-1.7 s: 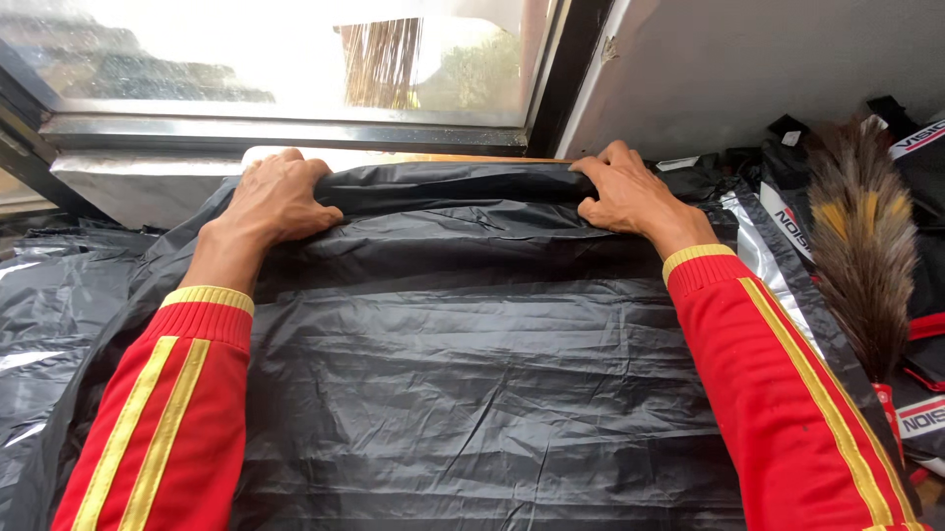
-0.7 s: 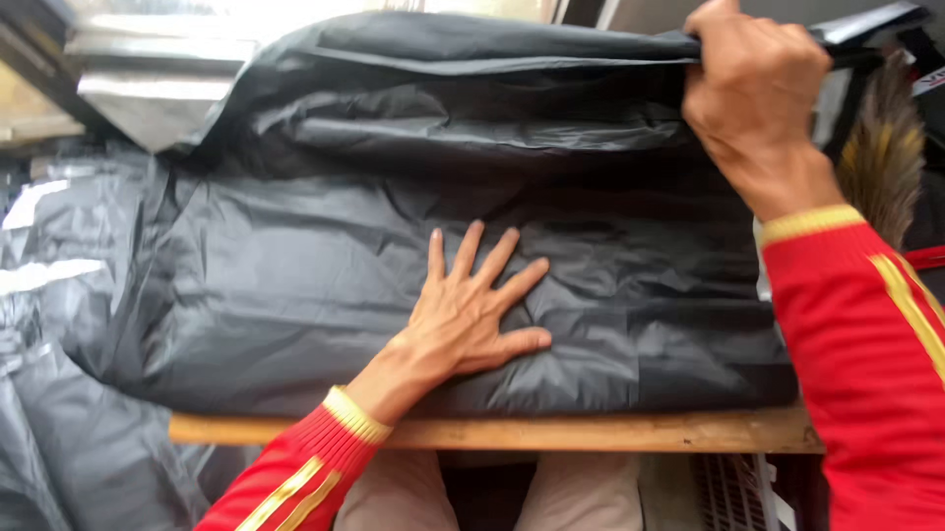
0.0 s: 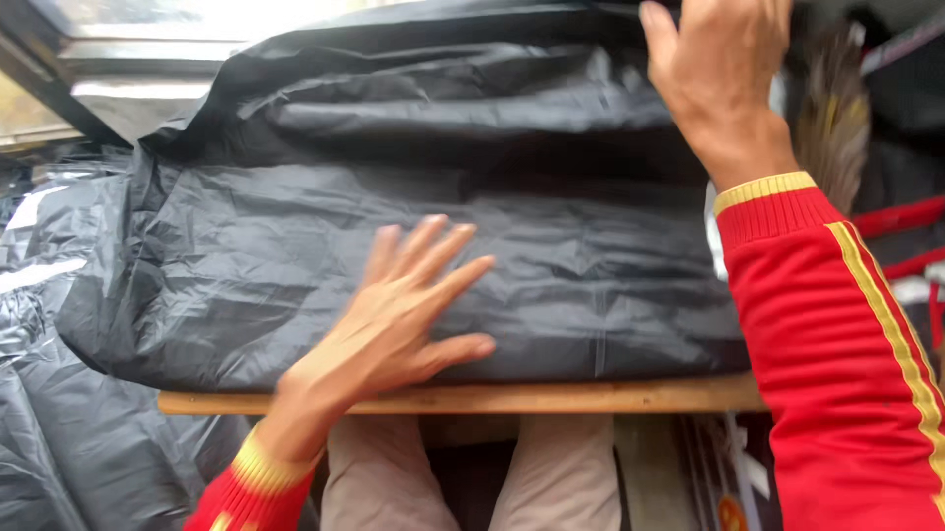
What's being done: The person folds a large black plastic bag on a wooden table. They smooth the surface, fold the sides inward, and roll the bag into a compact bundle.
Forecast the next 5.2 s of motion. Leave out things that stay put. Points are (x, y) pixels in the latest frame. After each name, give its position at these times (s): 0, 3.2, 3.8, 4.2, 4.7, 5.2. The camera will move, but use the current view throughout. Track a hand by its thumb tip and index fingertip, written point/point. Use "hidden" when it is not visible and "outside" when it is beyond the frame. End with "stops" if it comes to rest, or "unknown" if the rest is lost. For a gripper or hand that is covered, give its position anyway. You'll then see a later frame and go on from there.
large black plastic bag with silver stripe: (428, 221) (433, 322) (442, 327) (433, 302) (449, 287) (456, 310)
left hand: (481, 349)/(482, 263) (96, 423)/(145, 375) (46, 353)/(33, 288) (164, 237)/(74, 129) (396, 184)/(378, 199) (342, 192)/(323, 210)
right hand: (648, 24)/(683, 10) (743, 430)/(731, 398) (862, 363)/(868, 335) (696, 289)/(720, 295) (553, 211)/(567, 168) (563, 221)/(595, 216)

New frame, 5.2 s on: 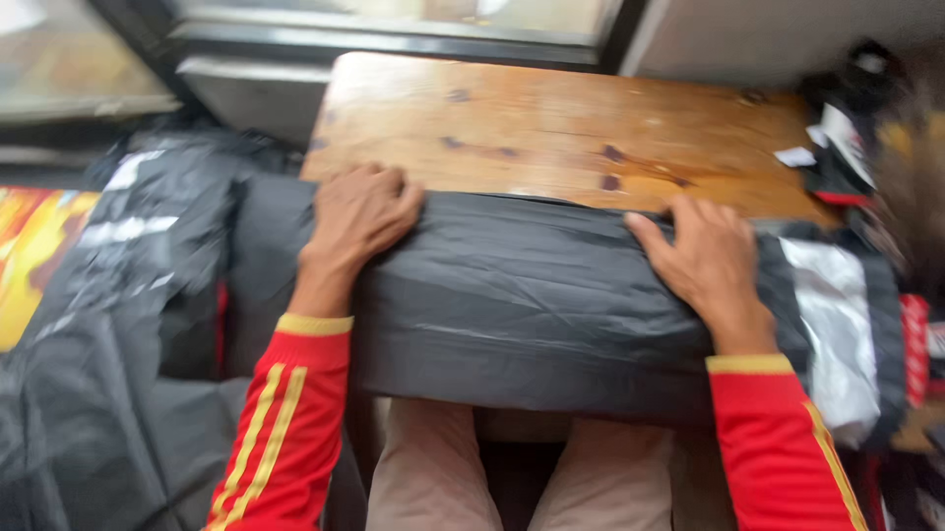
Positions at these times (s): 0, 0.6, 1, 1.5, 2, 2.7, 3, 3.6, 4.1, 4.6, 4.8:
large black plastic bag with silver stripe: (517, 302) (519, 291) (527, 280) (523, 296) (528, 294) (519, 302) (551, 270) (527, 268) (524, 270) (558, 270) (548, 267)
left hand: (418, 181)/(396, 198) (435, 172)/(406, 190) (438, 161)/(416, 178) (424, 196)/(392, 212) (389, 221)/(332, 235) (367, 197)/(280, 219) (436, 168)/(371, 172) (281, 316)/(199, 312) (263, 335)/(246, 334) (467, 155)/(445, 158) (417, 152)/(394, 160)
right hand: (632, 221)/(663, 219) (647, 197)/(694, 218) (652, 179)/(688, 191) (657, 183)/(682, 210) (650, 197)/(673, 167) (659, 201)/(708, 223) (687, 186)/(741, 214) (678, 191)/(726, 232) (678, 188)/(723, 226) (702, 170)/(747, 192) (694, 161)/(738, 186)

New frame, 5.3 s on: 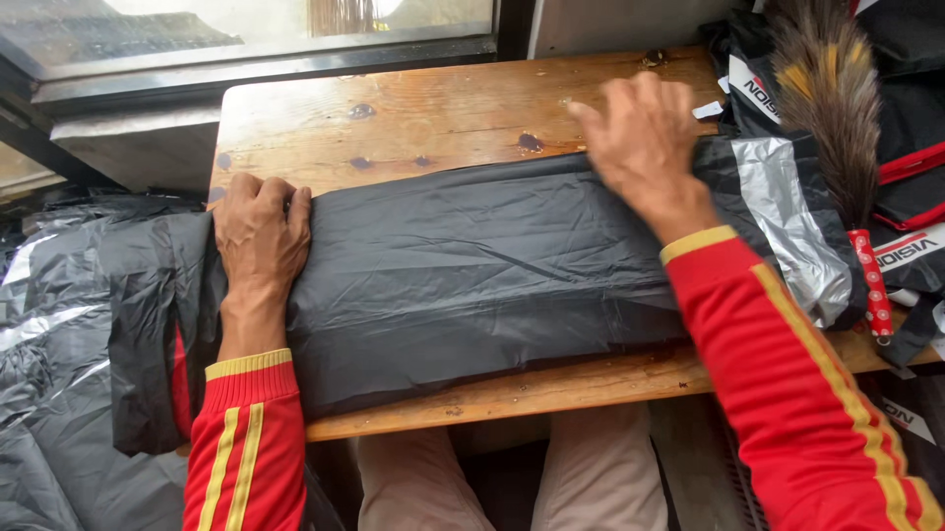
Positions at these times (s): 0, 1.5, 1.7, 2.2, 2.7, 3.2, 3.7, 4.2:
large black plastic bag with silver stripe: (480, 280) (477, 274) (482, 279) (472, 275) (452, 292) (490, 265) (485, 267) (483, 278)
left hand: (306, 193)/(289, 202) (301, 184)/(291, 184) (405, 226)/(393, 186) (319, 286)/(259, 242) (318, 289)/(255, 250) (327, 280)/(268, 242) (331, 278)/(269, 243) (328, 286)/(264, 244)
right hand: (570, 110)/(606, 103) (624, 186)/(660, 139) (621, 189)/(657, 141) (618, 188)/(652, 141) (463, 228)/(517, 154) (318, 354)/(359, 268) (529, 292)/(556, 218) (657, 250)/(697, 200)

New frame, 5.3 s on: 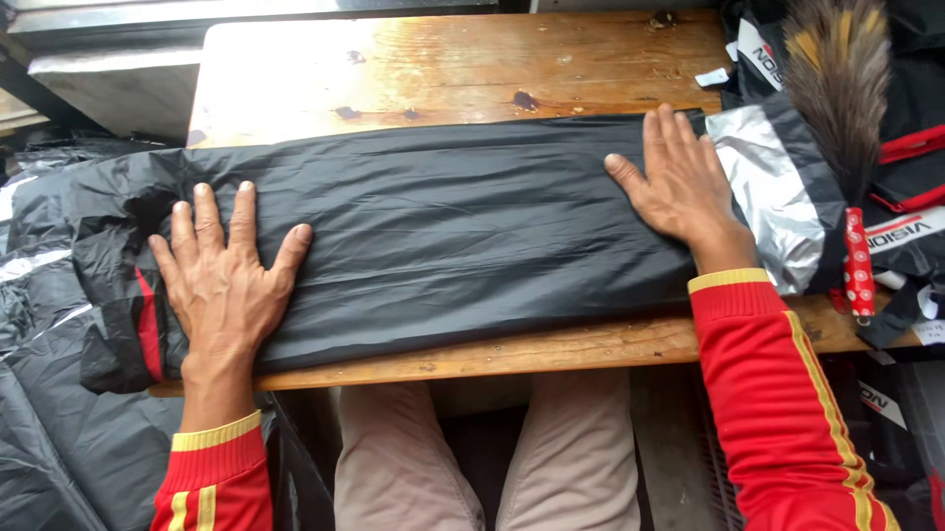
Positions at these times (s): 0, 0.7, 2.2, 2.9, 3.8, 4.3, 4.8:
left hand: (302, 236)/(244, 187) (625, 189)/(597, 163) (269, 186)/(241, 151) (298, 179)/(255, 142) (293, 178)/(253, 145) (298, 173)/(260, 143) (303, 176)/(266, 144)
right hand: (611, 157)/(653, 111) (617, 163)/(661, 114) (167, 203)/(229, 132) (463, 149)/(510, 98) (281, 272)/(338, 160) (444, 259)/(484, 186) (658, 217)/(706, 168)

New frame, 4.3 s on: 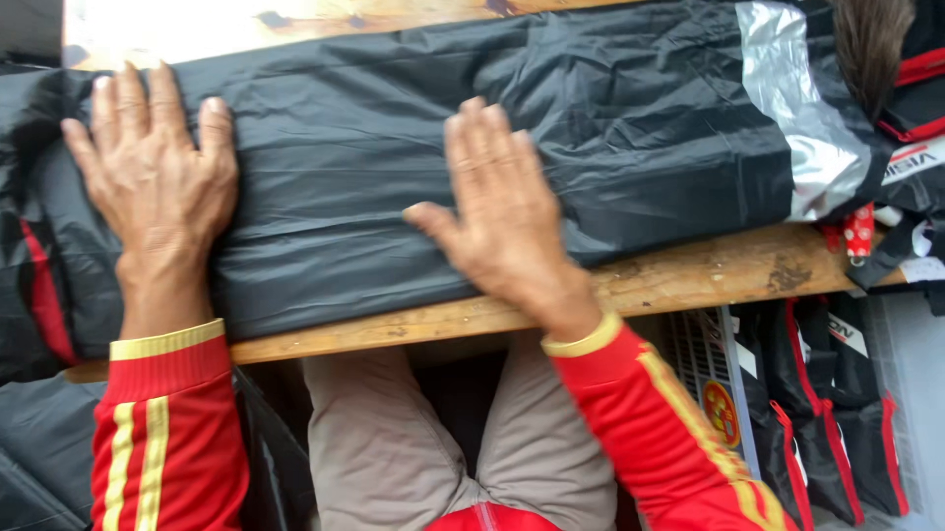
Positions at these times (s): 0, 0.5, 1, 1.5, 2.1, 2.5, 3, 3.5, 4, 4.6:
large black plastic bag with silver stripe: (428, 170) (437, 171) (420, 175) (423, 177) (410, 170) (408, 181) (448, 173) (454, 173) (457, 176) (452, 155)
left hand: (215, 106)/(156, 65) (222, 110)/(165, 66) (210, 105)/(147, 63) (217, 106)/(157, 65) (531, 193)/(506, 115) (194, 225)/(115, 155) (296, 160)/(224, 68) (239, 138)/(178, 79) (224, 140)/(160, 86) (237, 136)/(177, 81)
right hand: (411, 214)/(456, 121) (660, 157)/(715, 96) (420, 154)/(447, 59) (571, 92)/(627, 36) (575, 99)/(628, 38) (569, 98)/(619, 36) (581, 94)/(632, 31) (589, 89)/(642, 27) (368, 166)/(360, 66) (291, 288)/(328, 166)

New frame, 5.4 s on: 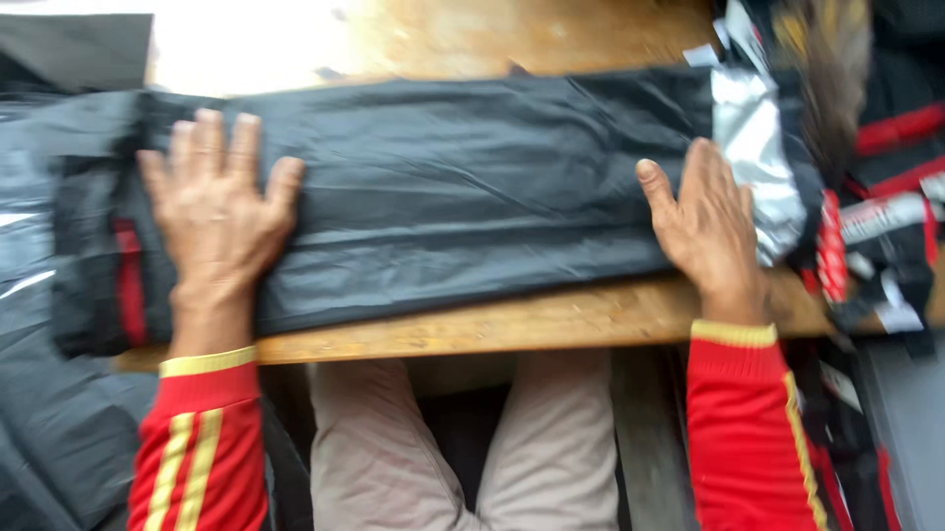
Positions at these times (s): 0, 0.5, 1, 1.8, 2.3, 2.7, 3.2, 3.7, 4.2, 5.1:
large black plastic bag with silver stripe: (450, 199) (465, 187) (475, 172) (442, 183) (445, 177) (448, 175) (471, 182) stops
feather duster with red handle: (827, 89) (827, 89) (827, 89) (827, 89) (827, 89) (827, 89) (827, 89) (827, 89) (907, 143) (762, 138)
left hand: (296, 166)/(248, 119) (295, 163)/(248, 120) (302, 166)/(258, 120) (246, 182)/(204, 136) (325, 135)/(321, 129) (241, 110)/(220, 87) (257, 110)/(230, 59) (330, 191)/(300, 134) (422, 212)/(381, 148) (420, 208)/(376, 145)
right hand: (646, 169)/(702, 143) (312, 240)/(327, 145) (565, 115)/(610, 69) (610, 114)/(649, 73) (609, 118)/(649, 76) (611, 114)/(649, 73) (622, 116)/(654, 70) (828, 196)/(865, 168) (863, 203)/(849, 219) (752, 237)/(744, 201)

